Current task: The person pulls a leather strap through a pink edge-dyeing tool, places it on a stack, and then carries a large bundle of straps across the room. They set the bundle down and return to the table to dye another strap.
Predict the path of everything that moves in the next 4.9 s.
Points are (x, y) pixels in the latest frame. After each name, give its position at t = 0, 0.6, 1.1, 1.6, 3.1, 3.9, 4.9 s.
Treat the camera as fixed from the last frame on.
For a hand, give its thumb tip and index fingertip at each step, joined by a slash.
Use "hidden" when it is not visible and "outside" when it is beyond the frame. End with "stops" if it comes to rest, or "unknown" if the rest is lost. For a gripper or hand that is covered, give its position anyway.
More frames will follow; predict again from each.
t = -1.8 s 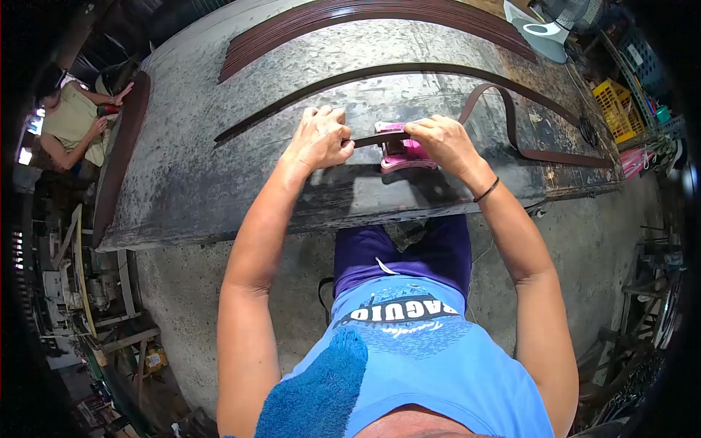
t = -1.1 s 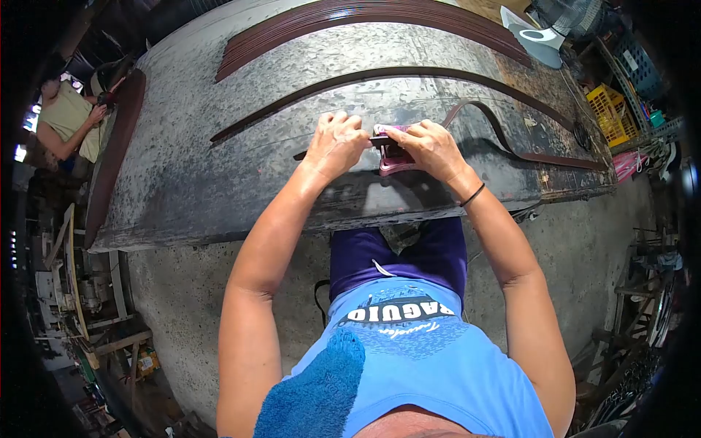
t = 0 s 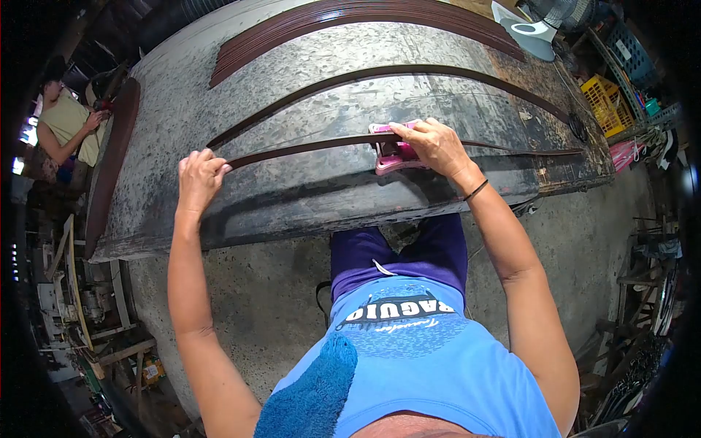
dark brown leather strap: (383, 138) (314, 149) (252, 183) (222, 211) (487, 100) (576, 131) (571, 134)
left hand: (227, 168)/(222, 165) (152, 205)/(148, 203) (111, 267)/(106, 268) (94, 312)/(96, 323) (273, 140)/(266, 136) (461, 117)/(454, 112) (444, 123)/(437, 117)
right hand: (411, 142)/(393, 127) (411, 140)/(392, 124) (412, 136)/(392, 123) (396, 131)/(395, 130) (659, 210)/(661, 205) (657, 313)/(662, 310) (660, 296)/(662, 297)

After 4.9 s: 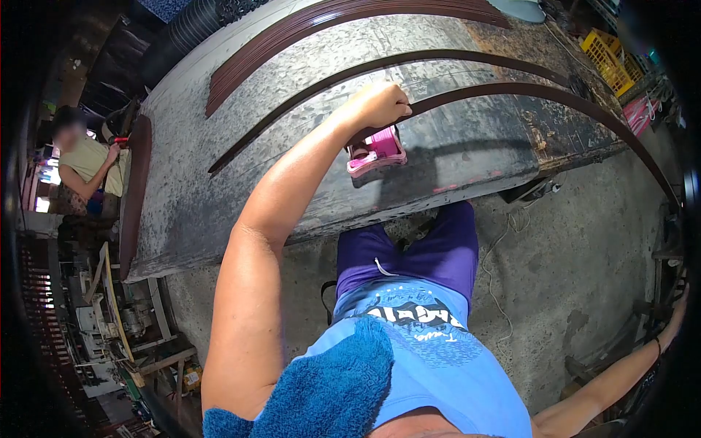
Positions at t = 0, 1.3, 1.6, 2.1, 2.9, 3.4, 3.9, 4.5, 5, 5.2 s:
dark brown leather strap: (559, 96) (521, 126) (494, 121) (438, 122) (333, 147) (273, 174) (220, 207) (198, 231) (191, 232) (227, 185)
left hand: (408, 113)/(403, 109) (329, 145)/(326, 142) (303, 159)/(299, 158) (254, 189)/(250, 190) (194, 252)/(191, 251) (167, 295)/(165, 294) (144, 335)/(142, 338) (128, 361)/(129, 365) (115, 360)/(115, 364) (105, 323)/(103, 320)

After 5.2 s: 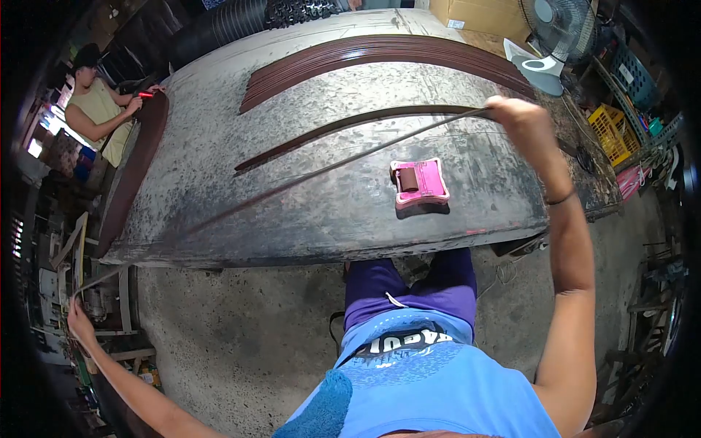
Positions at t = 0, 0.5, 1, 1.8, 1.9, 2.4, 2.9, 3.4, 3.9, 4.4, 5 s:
dark brown leather strap: (285, 185) (379, 131) (416, 132) (447, 135) (447, 135) (446, 134) (437, 134) (371, 139) (371, 139) (421, 133) (385, 128)
left hand: (75, 300)/(72, 296) (141, 118)/(129, 123) (249, 218)/(256, 217) (339, 214)/(331, 222) (338, 215)/(331, 223) (340, 214)/(330, 224) (339, 215)/(333, 224) (340, 216)/(334, 223) (340, 220)/(338, 219) (276, 218)/(260, 204) (249, 133)/(247, 127)
right hand: (497, 111)/(490, 105) (604, 115)/(611, 117) (555, 188)/(554, 188) (566, 208)/(576, 203) (569, 208)/(581, 201) (567, 205)/(576, 196) (572, 205)/(577, 202) (523, 185)/(531, 179) (503, 199)/(516, 193) (534, 175)/(538, 140) (556, 111)/(532, 81)

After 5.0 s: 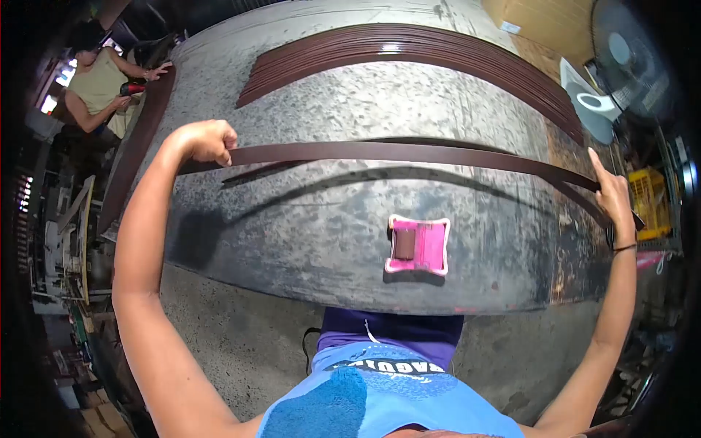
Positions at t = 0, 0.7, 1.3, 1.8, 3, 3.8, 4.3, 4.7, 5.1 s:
dark brown leather strap: (400, 152) (396, 114) (421, 89) (413, 81) (429, 85) (431, 84) (430, 84) (429, 85) (415, 84)
left hand: (225, 165)/(225, 154) (245, 96)/(246, 91) (287, 99)/(281, 96) (296, 92)/(289, 90) (291, 96)/(284, 93) (285, 100)/(275, 97) (283, 104)/(271, 95) (280, 106)/(268, 97) (277, 103)/(267, 99)
right hand: (605, 190)/(592, 147) (594, 131)/(575, 93) (564, 130)/(561, 96) (557, 125)/(555, 91) (558, 123)/(553, 95) (568, 137)/(573, 107) (567, 145)/(578, 136) (566, 147)/(577, 148) (563, 145)/(574, 145)

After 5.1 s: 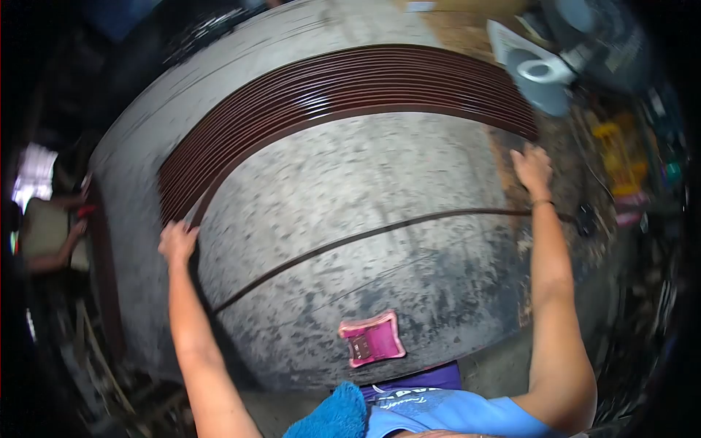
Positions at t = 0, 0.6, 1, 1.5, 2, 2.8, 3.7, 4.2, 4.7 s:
dark brown leather strap: (326, 118) (300, 124) (309, 118) stops
dark brown leather strap: (359, 237) (359, 237) (359, 237) (359, 237) (359, 237) (359, 237) (374, 191) (376, 279) (354, 275)
left hand: (195, 231)/(185, 228) (186, 222)/(176, 220) (201, 229)/(184, 224) (223, 218)/(209, 207) (351, 156)/(335, 131) (331, 183)/(313, 152) (260, 279)/(257, 274) (245, 401)/(241, 402) (293, 390)/(277, 375)
right hand: (514, 153)/(528, 145) (515, 155)/(529, 148) (517, 154)/(531, 146) (510, 162)/(519, 160) (504, 163)/(524, 155) (506, 167)/(524, 157) (497, 217)/(504, 210) (514, 356)/(536, 343) (438, 371)/(450, 350)

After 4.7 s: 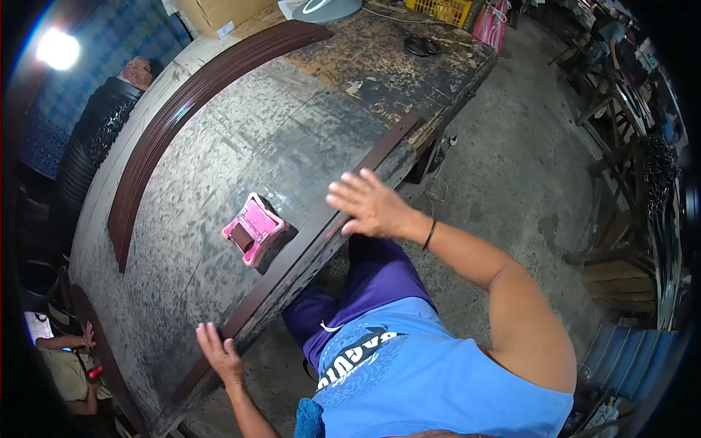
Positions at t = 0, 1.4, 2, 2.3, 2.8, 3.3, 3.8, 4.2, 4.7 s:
dark brown leather strap: (296, 249) (304, 251) (305, 252) (299, 257) (311, 259) (309, 243) (362, 188) (382, 166) (367, 186)
left hand: (228, 337)/(208, 324) (365, 235)/(332, 203) (224, 363)/(200, 352) (182, 389)/(169, 389) (184, 395)/(172, 387) (189, 388)/(181, 381) (243, 327)/(231, 318) (276, 305)/(268, 295) (275, 323)/(244, 308)
right hand: (345, 233)/(332, 197) (345, 195)/(335, 179) (349, 191)/(337, 174) (351, 188)/(339, 170) (336, 204)/(328, 183) (357, 195)/(355, 167) (365, 191)/(368, 156) (299, 314)/(300, 302) (325, 233)/(314, 213)

